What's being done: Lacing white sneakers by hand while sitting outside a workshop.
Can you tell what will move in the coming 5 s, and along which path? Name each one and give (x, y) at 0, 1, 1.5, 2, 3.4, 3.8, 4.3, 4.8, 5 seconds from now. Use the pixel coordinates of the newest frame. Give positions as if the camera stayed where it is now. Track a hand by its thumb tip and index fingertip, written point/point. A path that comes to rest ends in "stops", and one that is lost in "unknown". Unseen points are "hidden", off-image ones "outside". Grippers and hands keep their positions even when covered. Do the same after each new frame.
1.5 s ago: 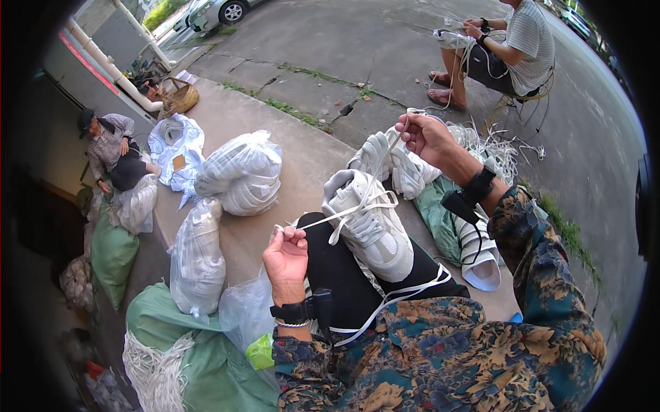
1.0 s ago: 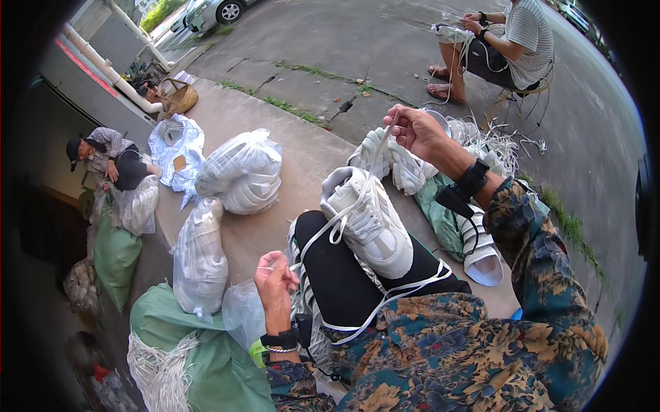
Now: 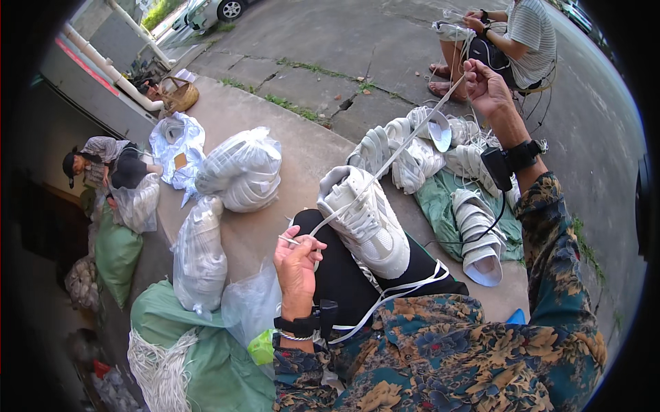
flat white shoelace: (357, 204) (354, 210) (357, 211) (354, 213) (353, 215) (359, 219) (337, 223) (352, 206) (355, 205)
left hand: (303, 241)/(295, 232) (276, 243)/(279, 241) (327, 224)/(330, 228) (327, 220)/(325, 225) (413, 241)/(408, 239) (349, 195)/(347, 193) (283, 236)/(282, 241) (282, 215)/(286, 214) (256, 237)/(261, 236)
right hand: (471, 59)/(464, 60) (492, 57)/(484, 56) (501, 126)/(496, 128) (430, 155)/(425, 158) (363, 189)/(351, 187) (367, 197)/(365, 191) (330, 215)/(327, 212) (379, 110)/(374, 117) (383, 109)/(378, 115)

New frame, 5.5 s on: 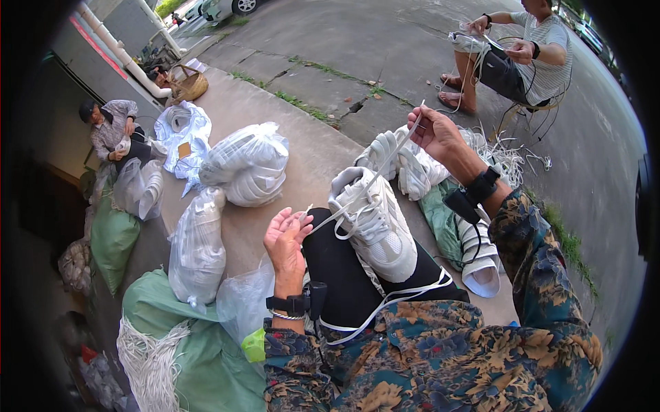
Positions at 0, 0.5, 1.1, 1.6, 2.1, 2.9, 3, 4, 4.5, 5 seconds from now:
white laced sneaker upper: (373, 225) (372, 225) (377, 230) (375, 223) (376, 225) (377, 227) (376, 227) (381, 220) (389, 183) (392, 226)
white and gray laced sneaker upper: hidden hidden hidden hidden hidden hidden hidden hidden (390, 241) (385, 215)
flat white shoelace: (362, 208) (359, 214) (356, 223) (363, 205) (369, 208) (368, 214) (369, 217) (363, 204) (400, 164) hidden
left hand: (295, 219)/(290, 211) (333, 220)/(334, 223) (333, 215)/(331, 215) (314, 207)/(309, 196) (351, 196)/(354, 192) (358, 195)/(359, 192) (358, 194)/(359, 191) (323, 229)/(321, 223) (348, 208)/(356, 213) (343, 209)/(360, 214)
right hand: (421, 106)/(414, 111) (360, 171)/(362, 174) (347, 210)/(347, 210) (379, 158)/(380, 157) (381, 181)/(379, 180) (378, 193)/(381, 193) (376, 185)/(369, 177) (368, 173)/(357, 169) (407, 144)/(394, 144) (378, 168)/(370, 171)

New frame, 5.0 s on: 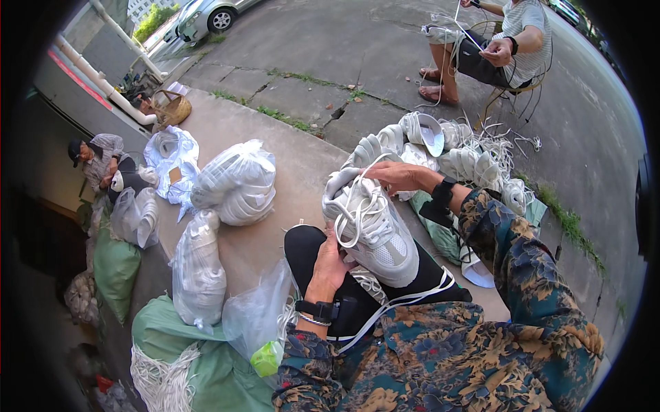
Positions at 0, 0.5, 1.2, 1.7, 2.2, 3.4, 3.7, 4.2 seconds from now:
white laced sneaker upper: (379, 233) (407, 155) (516, 282) (490, 285) (486, 244) hidden hidden hidden
white and gray laced sneaker upper: (371, 224) (404, 148) (515, 281) (490, 279) (485, 236) hidden hidden hidden
nested white sneaker uppers: hidden hidden (369, 167) (369, 167) (369, 167) (340, 178) (349, 182) (375, 224)
left hand: (329, 221)/(348, 224) (313, 213)/(305, 204) (313, 242)/(291, 232) (316, 243)/(293, 233) (317, 243)/(291, 234) (314, 246)/(291, 238) (318, 239)/(280, 223) (340, 199)/(317, 186)
right hand: (360, 176)/(354, 179) (429, 109)/(417, 109) (510, 279)/(519, 274) (485, 287)/(496, 284) (433, 222)/(431, 220) (357, 163)/(359, 160) (407, 176)/(396, 173) (414, 258)/(400, 255)

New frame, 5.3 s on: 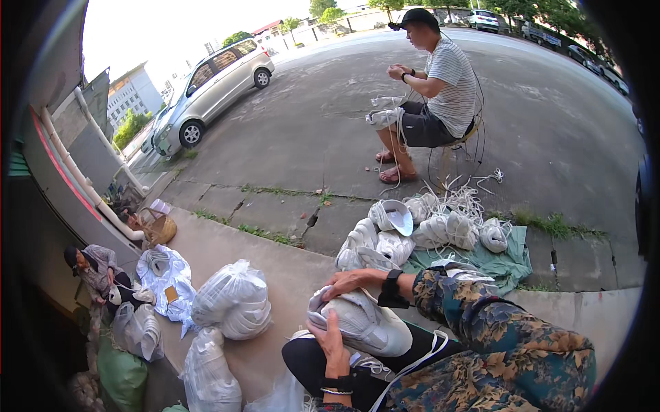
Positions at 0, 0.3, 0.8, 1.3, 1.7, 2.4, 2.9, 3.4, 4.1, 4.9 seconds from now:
nested white sneaker uppers: (361, 321) (370, 308) (362, 313) (363, 319) (363, 311) (369, 314) (360, 325) (355, 325) (362, 324) (361, 330)
left hand: (333, 309)/(313, 314) (346, 293)/(321, 309) (342, 299)/(320, 298) (330, 320)/(330, 321) (358, 338)/(369, 330) (362, 345)/(372, 340) (363, 387)/(361, 382) (384, 388)/(380, 388) (338, 307)/(324, 290) (345, 312)/(332, 306)
right hand: (325, 299)/(325, 299) (342, 285)/(341, 285) (334, 278)/(332, 279) (333, 280)/(334, 282) (356, 271)/(333, 268) (362, 267)/(345, 267) (334, 287)/(320, 290) (403, 334)/(392, 324) (354, 305)/(344, 281) (343, 295)/(337, 292)

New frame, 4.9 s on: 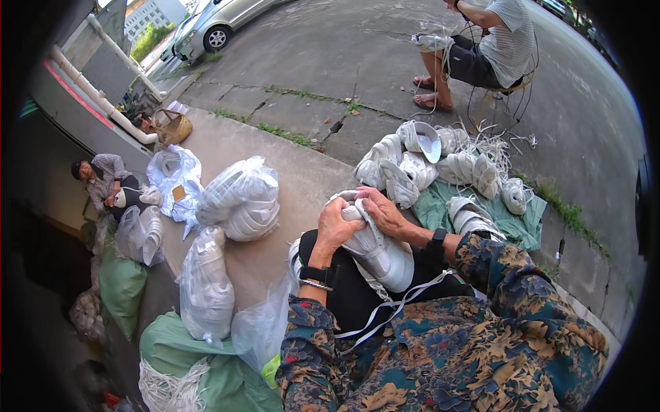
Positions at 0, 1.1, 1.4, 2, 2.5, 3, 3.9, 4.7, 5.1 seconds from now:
nested white sneaker uppers: (375, 244) (370, 242) (367, 238) stops
flat white shoelace: (396, 305) (396, 305) (394, 303) (407, 297) (411, 285) (391, 287) (402, 299) (405, 296) (408, 294)
left hand: (361, 222)/(349, 212) (332, 212)/(325, 204) (374, 282)/(370, 279) (387, 303)/(385, 300) (401, 293)/(402, 292) (381, 296)/(386, 301) (360, 252)/(366, 260) (359, 248)/(366, 259) (362, 246)/(368, 258)
right hand: (364, 201)/(356, 198) (364, 199)/(360, 195) (388, 223)/(381, 208) (435, 280)/(434, 272) (443, 256)/(438, 264) (402, 283)/(381, 264) (383, 245)/(380, 243) (375, 242)/(379, 238) (380, 240)/(384, 237)

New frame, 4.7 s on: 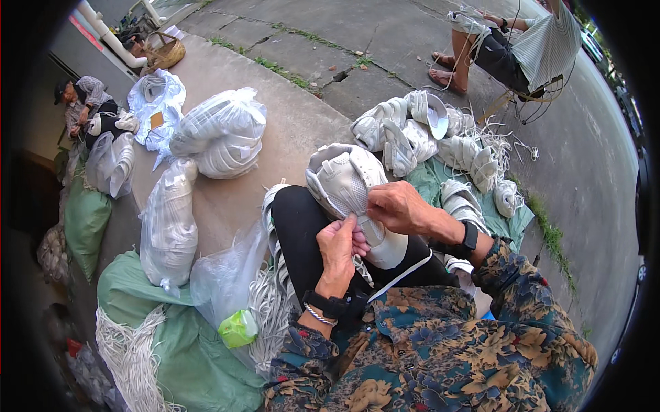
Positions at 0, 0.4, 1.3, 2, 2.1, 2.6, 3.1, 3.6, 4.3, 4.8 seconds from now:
flat white shoelace: (397, 279) (400, 278) (394, 285) (370, 210) (367, 210) (361, 207) (373, 215) (356, 216) (354, 210) (354, 202)
left hand: (353, 213)/(357, 227) (356, 211)/(360, 226) (355, 221)/(351, 217) (322, 229)/(320, 228) (265, 256)/(264, 256) (339, 263)/(342, 251) (223, 279)/(231, 279) (194, 335)/(195, 338) (188, 349)/(186, 346) (207, 373)/(208, 371)
right hand: (375, 210)/(379, 207) (381, 209)/(386, 206) (369, 211)/(367, 205) (423, 213)/(420, 210) (435, 213)/(433, 211) (457, 191)/(455, 191) (547, 212)/(535, 193) (602, 176)/(597, 157) (601, 192)/(600, 194) (577, 203)/(577, 205)

